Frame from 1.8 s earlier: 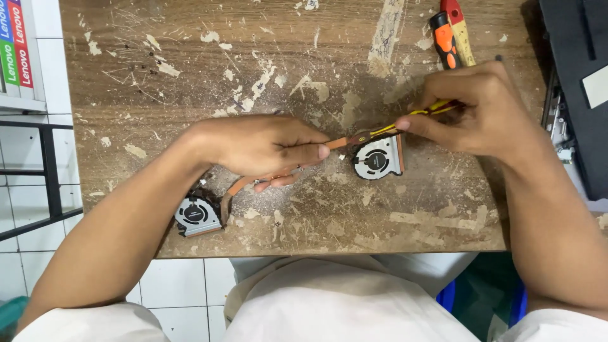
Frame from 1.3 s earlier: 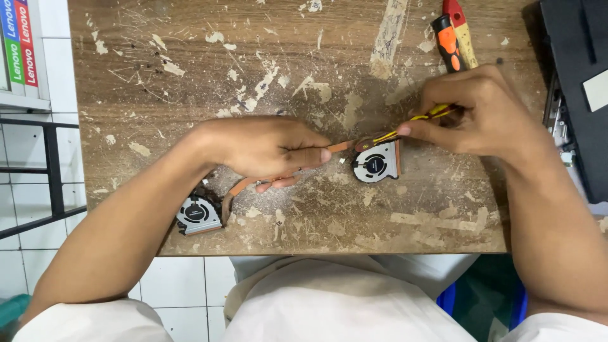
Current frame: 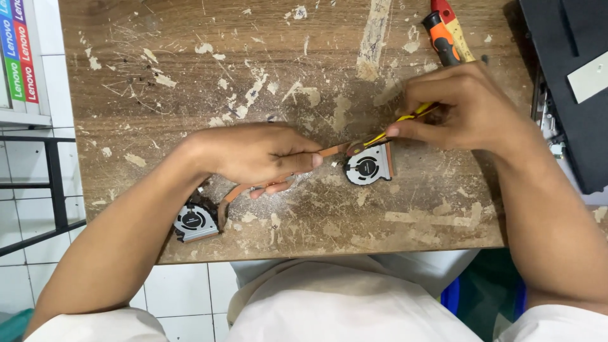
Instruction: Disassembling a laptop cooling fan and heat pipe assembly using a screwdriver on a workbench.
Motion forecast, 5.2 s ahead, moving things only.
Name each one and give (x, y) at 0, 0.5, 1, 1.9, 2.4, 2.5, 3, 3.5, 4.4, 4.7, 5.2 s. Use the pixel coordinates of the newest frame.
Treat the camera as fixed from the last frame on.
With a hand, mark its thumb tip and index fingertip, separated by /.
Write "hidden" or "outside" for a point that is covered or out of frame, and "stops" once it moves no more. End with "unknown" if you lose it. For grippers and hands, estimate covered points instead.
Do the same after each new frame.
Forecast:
yellow toothbrush: (395, 125) (401, 126) (399, 126) (411, 123) (418, 119) (420, 119) (416, 122) (409, 119) (370, 147) (393, 135) (405, 124)
left hand: (318, 167)/(292, 182) (318, 168)/(287, 181) (320, 169)/(289, 182) (319, 168)/(287, 180) (318, 169)/(288, 185) (320, 169)/(289, 184) (319, 171)/(291, 186) (318, 170)/(291, 186) (322, 168)/(291, 183) (320, 144)/(303, 187) (319, 160)/(297, 181)
right hand: (386, 132)/(424, 124) (396, 129)/(431, 123) (393, 130)/(434, 123) (407, 127)/(444, 119) (415, 122)/(454, 112) (420, 121)/(451, 114) (413, 125)/(443, 121) (405, 127)/(427, 117) (365, 151)/(350, 145) (366, 145)/(369, 146) (383, 142)/(379, 144)

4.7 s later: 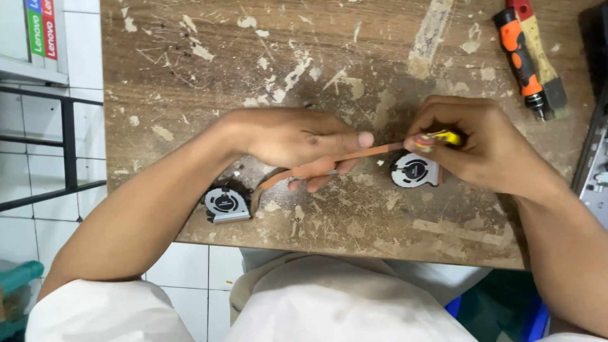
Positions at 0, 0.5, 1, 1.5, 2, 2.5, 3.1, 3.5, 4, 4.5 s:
dual-fan copper heat pipe assembly: (318, 167) (310, 170) (317, 166) (314, 159) (324, 129) (342, 132) (341, 150) (334, 145) (325, 144) (327, 145)
yellow toothbrush: (439, 139) (447, 129) (459, 129) (457, 122) (448, 118) (471, 126) (491, 86) (468, 94) (468, 94) (461, 123)
left hand: (367, 141)/(336, 183) (359, 156)/(331, 176) (364, 154)/(330, 174) (351, 151)/(329, 171) (342, 127)/(324, 141) (353, 136)/(350, 124) (364, 161)/(360, 133) (378, 172)/(365, 160) unknown
right hand: (407, 146)/(409, 147) (423, 145)/(418, 146) (416, 141)/(422, 148) (415, 140)/(418, 146) (412, 157)/(410, 143) (427, 157)/(428, 119) (452, 114)/(455, 93) (442, 130)/(448, 96) (443, 123)/(450, 90) (449, 154)/(443, 108)

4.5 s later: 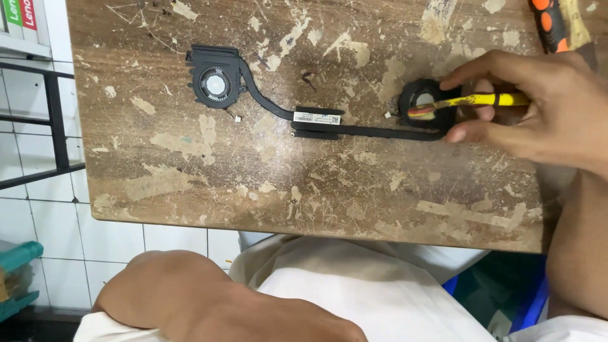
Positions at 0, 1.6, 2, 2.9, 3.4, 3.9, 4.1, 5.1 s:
dual-fan copper heat pipe assembly: (321, 125) (337, 124) (337, 124) (340, 121) (329, 120) (330, 125) stops
yellow toothbrush: (472, 101) (498, 119) (501, 123) (463, 27) stops
right hand: (455, 136)/(451, 84) (461, 114)/(482, 107) (464, 109)/(484, 108) (519, 67)/(494, 75) (442, 132)/(429, 131) (433, 136)/(436, 145) (432, 136)/(441, 149) (457, 114)/(430, 115)

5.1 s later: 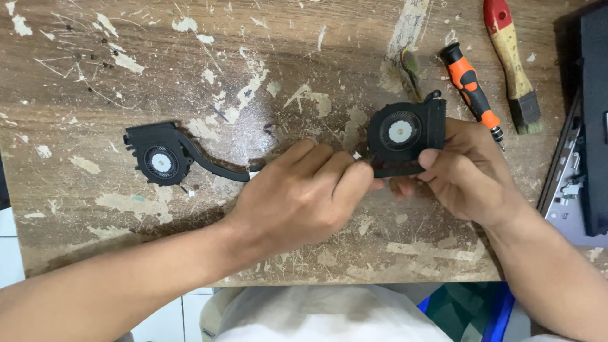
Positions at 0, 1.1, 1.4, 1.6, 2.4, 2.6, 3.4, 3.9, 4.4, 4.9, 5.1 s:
dual-fan copper heat pipe assembly: (295, 173) (297, 176) (297, 177) (300, 180) (302, 178) (302, 173) (292, 156) (294, 156) (289, 158) stops
left hand: (362, 165)/(348, 183) (372, 172)/(346, 193) (376, 174)/(351, 187) (390, 187)/(350, 185) (374, 169)/(359, 167) (375, 171)/(352, 164) (382, 157)/(349, 130) (374, 147)/(346, 134) (370, 149)/(340, 143) (363, 152)/(336, 143) (347, 138)/(343, 139)
right hand: (421, 158)/(396, 155) (394, 180)/(411, 132) (397, 176)/(418, 132) (403, 179)/(426, 133) (441, 131)/(423, 82) (441, 130)/(417, 86) (463, 127)/(452, 191) (438, 131)/(453, 171) (407, 142)/(412, 154) (393, 149)/(392, 152) (391, 151)/(394, 157)

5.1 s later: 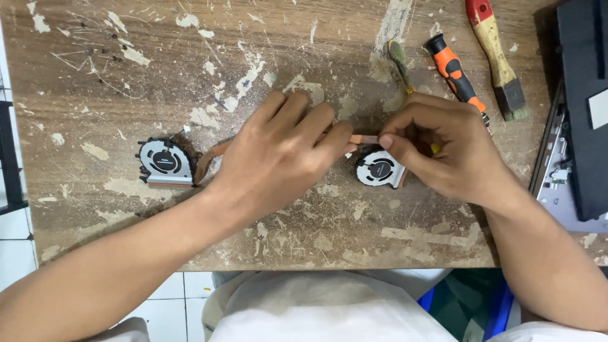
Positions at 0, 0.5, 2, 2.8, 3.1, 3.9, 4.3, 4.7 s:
dual-fan copper heat pipe assembly: (281, 143) (286, 132) (285, 129) (268, 132) (267, 131) stops
yellow toothbrush: (410, 91) (410, 91) (410, 91) (412, 91) (409, 110) (414, 118) (412, 119) (400, 124)
left hand: (340, 127)/(335, 127) (383, 195)/(390, 187) (362, 151)/(380, 151) (345, 133)/(345, 118) (339, 125)/(338, 118) (331, 136)/(329, 125) stops
right hand: (382, 137)/(385, 143) (385, 126)/(389, 133) (398, 129)/(392, 128) (422, 97)/(435, 85) (420, 117)/(422, 104) (408, 132)/(407, 115) (413, 118)/(397, 112) (396, 128)/(400, 129)

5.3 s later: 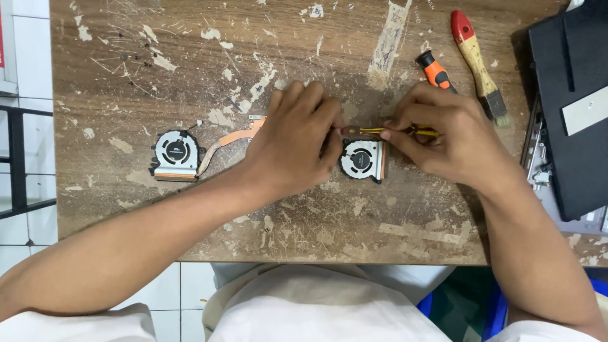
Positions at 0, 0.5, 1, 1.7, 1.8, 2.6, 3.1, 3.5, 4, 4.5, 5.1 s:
yellow toothbrush: (388, 131) (388, 133) (380, 136) (404, 129) (405, 130) (413, 132) (409, 137) (419, 137) (416, 134) (411, 128) (410, 121)
left hand: (332, 137)/(329, 132) (320, 140)/(331, 120) (318, 139)/(333, 121) (319, 139)/(331, 129) (320, 139)/(332, 130) (319, 139)/(332, 129) (317, 139)/(332, 129) (316, 139)/(332, 129) (314, 137)/(332, 128) (324, 146)/(322, 120) (318, 123)/(315, 115)
right hand: (386, 133)/(397, 133) (383, 137)/(393, 136) (375, 137)/(387, 138) (401, 136)/(410, 138) (403, 136)/(411, 137) (406, 138)/(422, 141) (407, 141)/(425, 146) (416, 142)/(430, 144) (415, 137)/(427, 139) (408, 131)/(420, 132) (407, 124)/(413, 120)

